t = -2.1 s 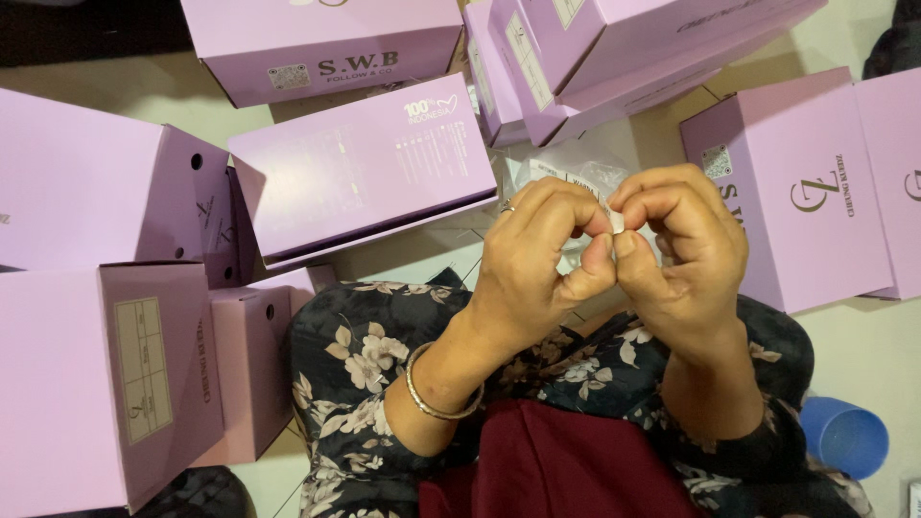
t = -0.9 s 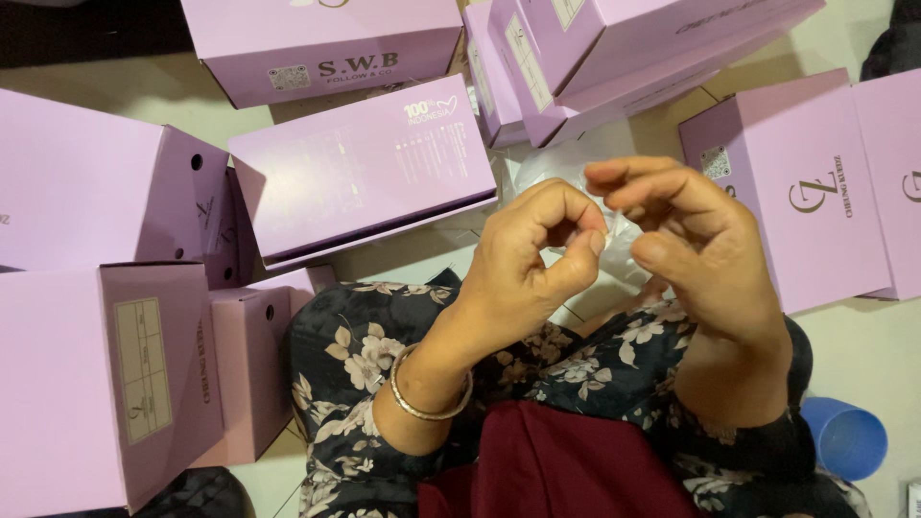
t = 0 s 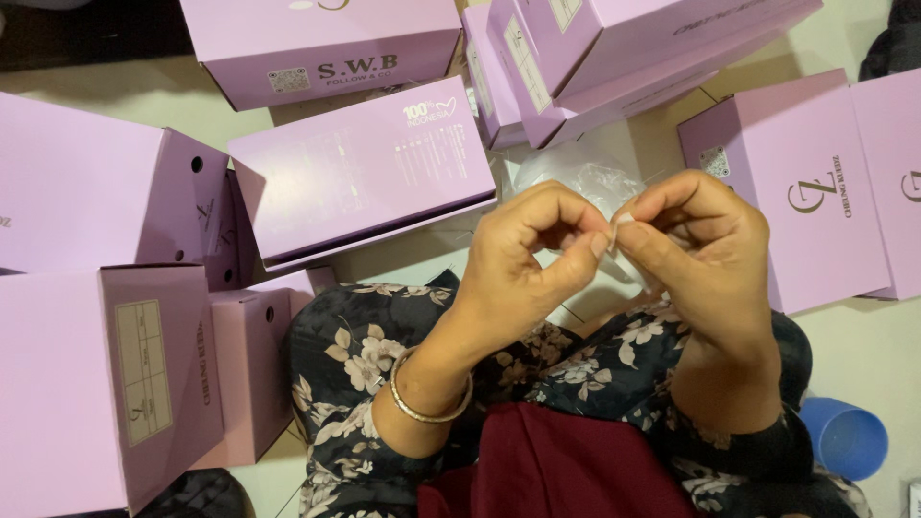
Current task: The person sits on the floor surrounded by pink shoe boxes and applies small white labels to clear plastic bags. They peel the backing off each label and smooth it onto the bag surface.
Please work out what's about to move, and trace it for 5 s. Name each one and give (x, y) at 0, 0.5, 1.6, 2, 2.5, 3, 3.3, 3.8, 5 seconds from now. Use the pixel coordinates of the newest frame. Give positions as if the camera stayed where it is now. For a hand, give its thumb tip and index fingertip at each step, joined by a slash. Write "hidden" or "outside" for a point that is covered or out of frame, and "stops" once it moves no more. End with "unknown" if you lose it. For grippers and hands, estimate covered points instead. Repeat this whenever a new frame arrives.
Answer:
white printed label: (616, 230) (603, 216) (594, 212) (623, 215) (623, 214) (604, 211) (609, 211) (623, 215) (575, 166)
left hand: (604, 239)/(603, 231) (595, 219)/(590, 216) (602, 218)/(590, 215) (593, 215)/(600, 199) (591, 217)/(595, 200) (586, 208)/(584, 211) (595, 213)/(590, 205) (585, 216)/(585, 218) (599, 219)/(594, 207)
right hand: (628, 228)/(637, 215) (614, 222)/(624, 213) (607, 227)/(607, 225) (607, 223)/(615, 233) (633, 215)/(632, 217) (614, 213)/(624, 208) (626, 203)/(626, 193) (626, 219)/(630, 203) (606, 219)/(624, 206)

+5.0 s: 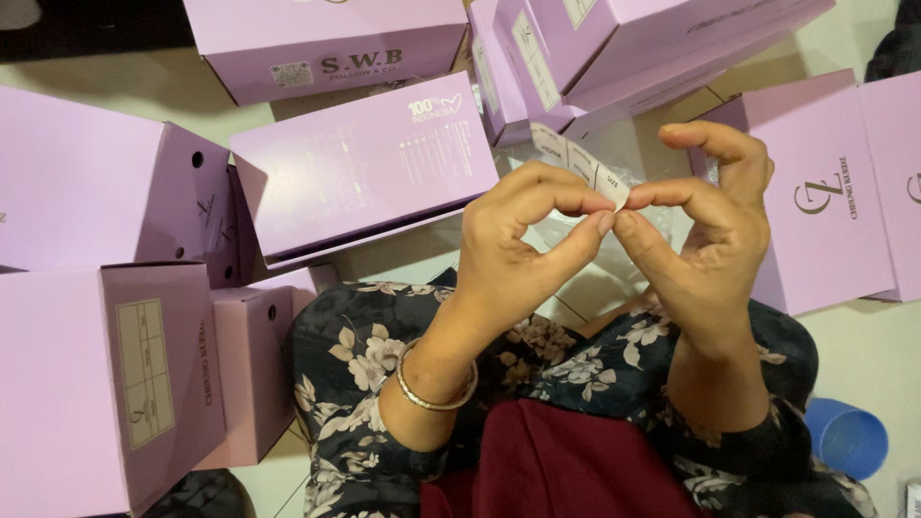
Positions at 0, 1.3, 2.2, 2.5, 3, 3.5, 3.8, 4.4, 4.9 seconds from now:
white printed label: (580, 164) (602, 184) (609, 172) (610, 182) (621, 180) (606, 194) (610, 205) (637, 215) (636, 218)
left hand: (604, 218)/(600, 206) (607, 227)/(607, 210) (606, 227)/(605, 214) (608, 231)/(607, 216) (601, 225)/(596, 209) (592, 207)/(587, 207) (587, 210)/(583, 214) (598, 229)/(594, 221) (593, 223)/(587, 218)
right hand: (610, 218)/(628, 205) (618, 222)/(620, 213) (614, 226)/(621, 218) (618, 225)/(624, 223) (609, 221)/(625, 214) (603, 216)/(617, 212) (630, 214)/(632, 208) (617, 225)/(619, 220) (616, 227)/(618, 216)

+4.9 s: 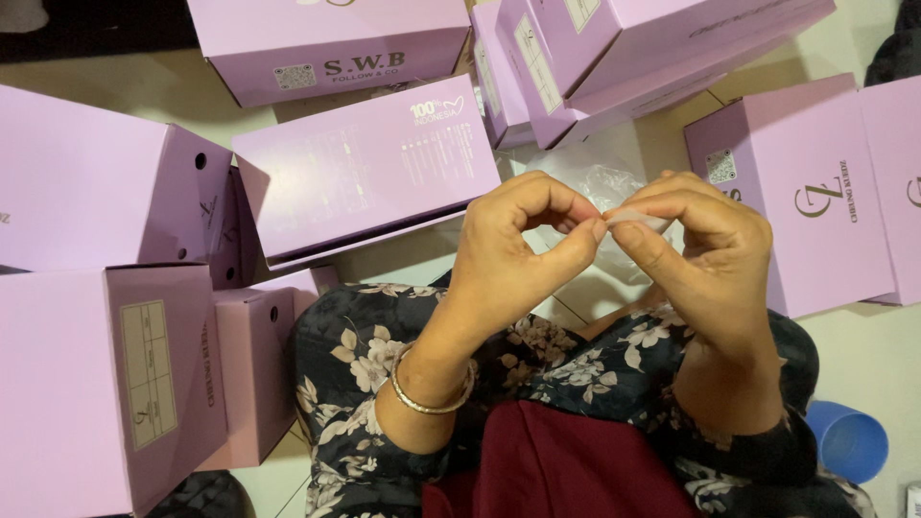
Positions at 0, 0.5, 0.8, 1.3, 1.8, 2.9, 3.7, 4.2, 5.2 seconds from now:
white printed label: (636, 220) (642, 221) (642, 227) (641, 234) (640, 234) (611, 213) (614, 217) (620, 224) (616, 217)
left hand: (593, 225)/(587, 220) (593, 232)/(593, 229) (599, 236)/(598, 233) (599, 245)/(600, 242) (596, 244)/(596, 246) (605, 233)/(592, 225) (600, 234)/(595, 227) (614, 236)/(601, 228) (606, 225)/(597, 217)
right hand: (616, 229)/(618, 218) (620, 229)/(622, 226) (618, 235)/(622, 235) (618, 245)/(628, 249) (617, 246)/(624, 241) (619, 237)/(631, 231) (629, 243)/(631, 230) (629, 237)/(634, 233) (620, 229)/(631, 211)

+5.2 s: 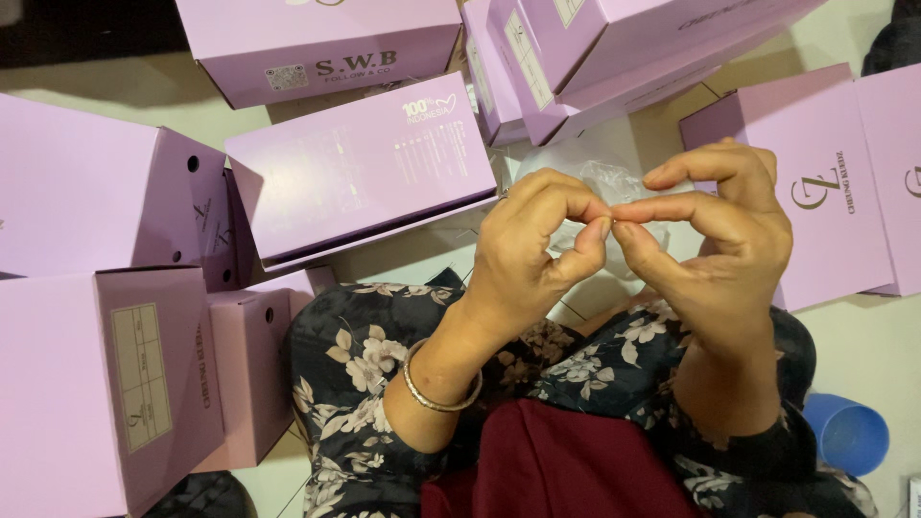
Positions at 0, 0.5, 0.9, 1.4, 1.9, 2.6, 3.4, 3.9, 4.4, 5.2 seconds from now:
white printed label: (612, 213) (611, 214) (612, 211) (610, 212) (618, 218) (614, 199) (612, 216) (607, 206) (617, 205) (616, 189)
right hand: (616, 225)/(627, 206) (616, 223)/(625, 219) (626, 224)/(625, 219) (623, 230)/(622, 220) (632, 235)/(629, 226) (617, 220)/(624, 219) (618, 226)/(623, 228) (612, 222)/(622, 222) (621, 217)/(618, 217) (621, 205)/(630, 205)

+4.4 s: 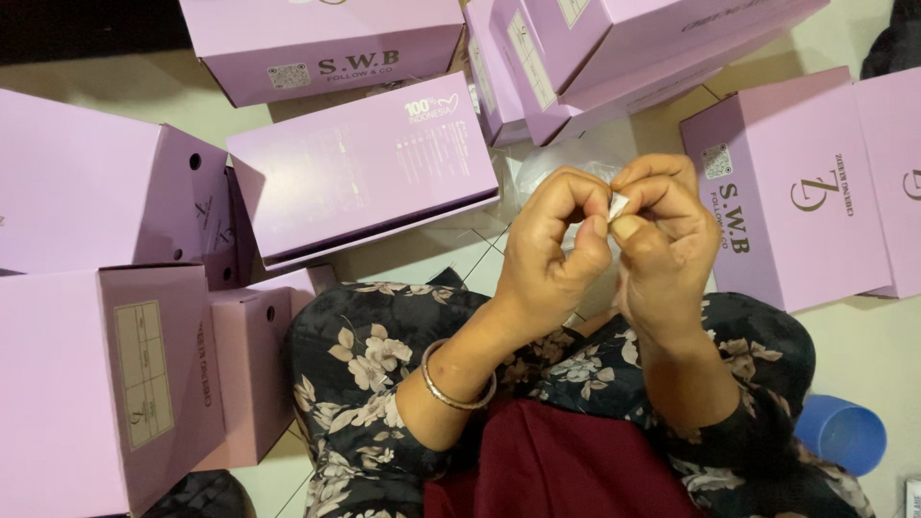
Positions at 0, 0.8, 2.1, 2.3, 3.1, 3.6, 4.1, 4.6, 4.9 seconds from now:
white printed label: (617, 206) (616, 190) (596, 144) (594, 132) (581, 122) (595, 160) (608, 155) (588, 164) (580, 159)
white label backing paper: hidden hidden hidden hidden hidden (627, 166) (621, 167) (651, 168) (671, 160)
left hand: (605, 222)/(601, 218) (608, 215)/(604, 207) (590, 200)/(587, 188) (590, 198)/(591, 188) (591, 190)/(584, 181) (561, 177)/(558, 166) (568, 177)/(561, 153) (545, 169)/(540, 145) (524, 165)/(520, 141)
right hand: (621, 218)/(618, 217) (621, 206)/(630, 206) (619, 206)/(615, 192) (610, 195)/(616, 188) (621, 183)/(619, 172) (647, 174)/(645, 165) (630, 190)/(628, 172) (653, 175)/(658, 168) (685, 162)/(690, 159)

